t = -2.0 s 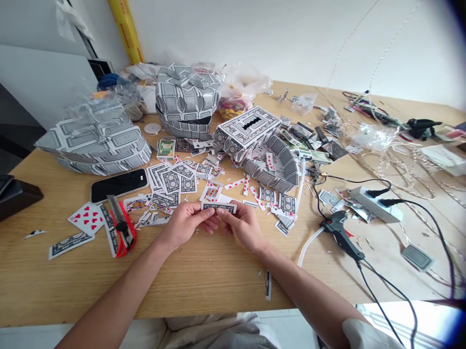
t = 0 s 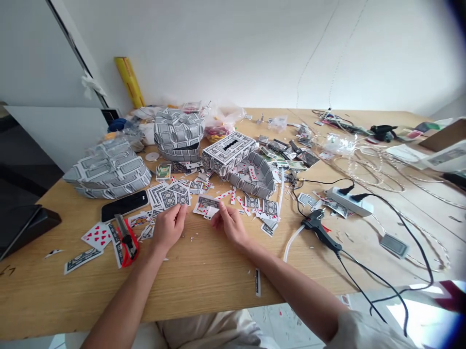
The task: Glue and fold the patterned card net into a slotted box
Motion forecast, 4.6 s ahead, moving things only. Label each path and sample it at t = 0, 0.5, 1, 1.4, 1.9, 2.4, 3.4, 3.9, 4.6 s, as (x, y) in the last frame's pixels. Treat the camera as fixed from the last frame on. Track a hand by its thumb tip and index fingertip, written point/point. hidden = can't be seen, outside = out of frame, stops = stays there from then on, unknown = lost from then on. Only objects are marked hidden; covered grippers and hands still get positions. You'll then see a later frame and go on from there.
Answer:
folded patterned card strip: (209, 203) (218, 198) stops
spade playing card with patterned back: (181, 194) (181, 194) (180, 204) (180, 207) (170, 201) (171, 201) (187, 208) (194, 209) (199, 219)
four of spades playing card: hidden hidden hidden hidden (183, 192) (191, 193) (206, 220) stops
left hand: (185, 208)/(186, 217) (185, 211)/(185, 201) (184, 210)/(182, 201) (184, 210)/(182, 206) (165, 201)/(171, 201) (166, 204)/(167, 197) (180, 205)/(185, 209) (193, 208)/(192, 220) (198, 213)/(205, 219)
right hand: (219, 202)/(211, 221) (217, 205)/(222, 190) (213, 210)/(210, 207) (207, 212)/(204, 211) (184, 200)/(177, 194) (198, 191)/(190, 186) (207, 225)/(209, 217) (209, 219)/(213, 217) (206, 222)/(212, 217)

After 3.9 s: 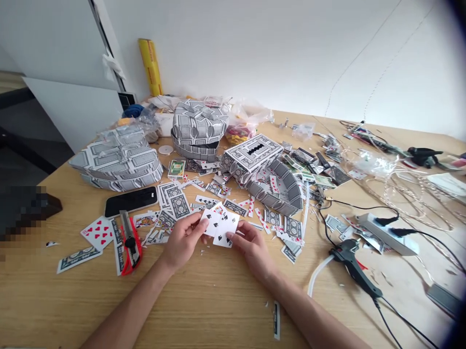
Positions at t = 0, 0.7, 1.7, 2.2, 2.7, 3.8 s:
spade playing card with patterned back: (215, 223) (219, 236) (217, 235) (220, 232) (220, 233) (219, 229)
left hand: (212, 221)/(208, 233) (219, 228)/(224, 234) (219, 231)/(215, 228) (218, 225)/(214, 233) (216, 225)/(213, 226) (218, 229)/(212, 223)
right hand: (228, 235)/(230, 230) (224, 238)/(229, 232) (224, 240)/(219, 237) (225, 235)/(225, 239) (225, 237)/(223, 233) (229, 229)/(226, 225)

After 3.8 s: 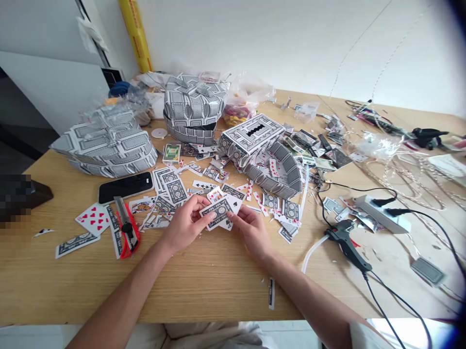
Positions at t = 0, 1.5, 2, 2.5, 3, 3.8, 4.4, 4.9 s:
spade playing card with patterned back: (216, 212) (220, 222) stops
four of spades playing card: (228, 211) (222, 223) (221, 224) stops
left hand: (216, 213)/(210, 208) (219, 216)/(215, 217) stops
right hand: (227, 213)/(224, 209) (222, 222)/(225, 222) stops

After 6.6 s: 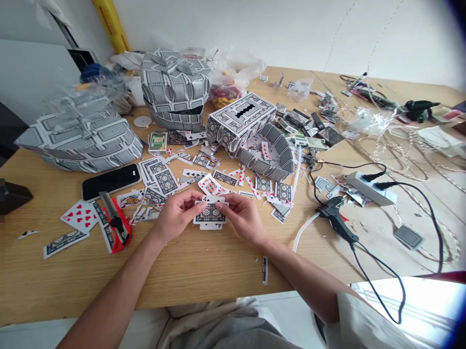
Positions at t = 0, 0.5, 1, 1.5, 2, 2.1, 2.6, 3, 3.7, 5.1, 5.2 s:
spade playing card with patterned back: (210, 213) (210, 214) (211, 214) (211, 214) (208, 214) (208, 214) (211, 212) (210, 216) (214, 204) (211, 203) (210, 204)
four of spades playing card: (212, 213) (212, 214) (212, 216) (213, 216) (211, 216) (210, 216) (211, 215) (208, 220) (206, 206) (208, 205) hidden
left hand: (209, 204)/(205, 204) (208, 203)/(210, 197) (208, 204)/(209, 203) (211, 202)/(212, 205) (209, 202)/(208, 206) (210, 203)/(208, 207) (209, 201)/(207, 204) (205, 198)/(202, 206) (202, 194)/(205, 205) (205, 198)/(209, 207) (207, 200)/(206, 209)
right hand: (214, 207)/(215, 204) (215, 206)/(214, 201) (216, 206)/(215, 203) (218, 206)/(214, 205) (214, 209)/(211, 196) (214, 208)/(209, 200) (215, 202)/(215, 205) (212, 208)/(211, 207) (218, 200)/(220, 203) stops

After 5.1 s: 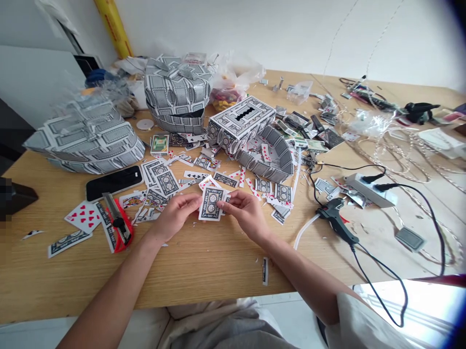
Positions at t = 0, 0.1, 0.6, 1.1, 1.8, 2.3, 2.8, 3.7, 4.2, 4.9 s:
spade playing card with patterned back: (212, 204) (210, 205) (213, 206) (213, 206) (216, 206) (217, 205) (215, 206) (219, 211) stops
left hand: (206, 199)/(209, 208) (208, 201)/(207, 210) (211, 203)/(205, 209) (211, 203)/(202, 213) (204, 199)/(203, 212) (208, 202)/(210, 211) (209, 202)/(212, 206) (211, 204)/(207, 217) (212, 206)/(214, 211) (217, 212)/(213, 215)
right hand: (217, 206)/(225, 203) (216, 208)/(224, 204) (214, 212)/(225, 207) (213, 211)/(225, 208) (215, 209)/(224, 206) (215, 209)/(226, 206) (214, 210)/(227, 207) (213, 208)/(216, 208) stops

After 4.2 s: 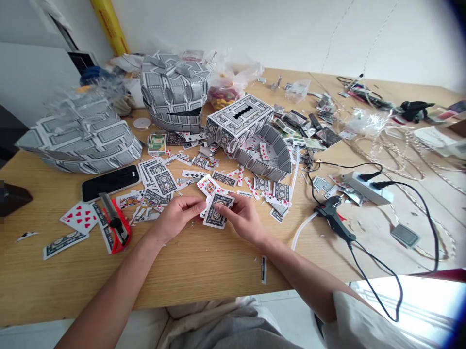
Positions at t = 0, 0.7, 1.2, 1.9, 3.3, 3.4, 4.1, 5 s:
left hand: (210, 205)/(213, 210) (215, 211)/(211, 214) (212, 208)/(215, 211) (220, 210)/(213, 212) (210, 206)/(204, 216) (208, 202)/(205, 213) (207, 202)/(204, 208) (208, 203)/(205, 209)

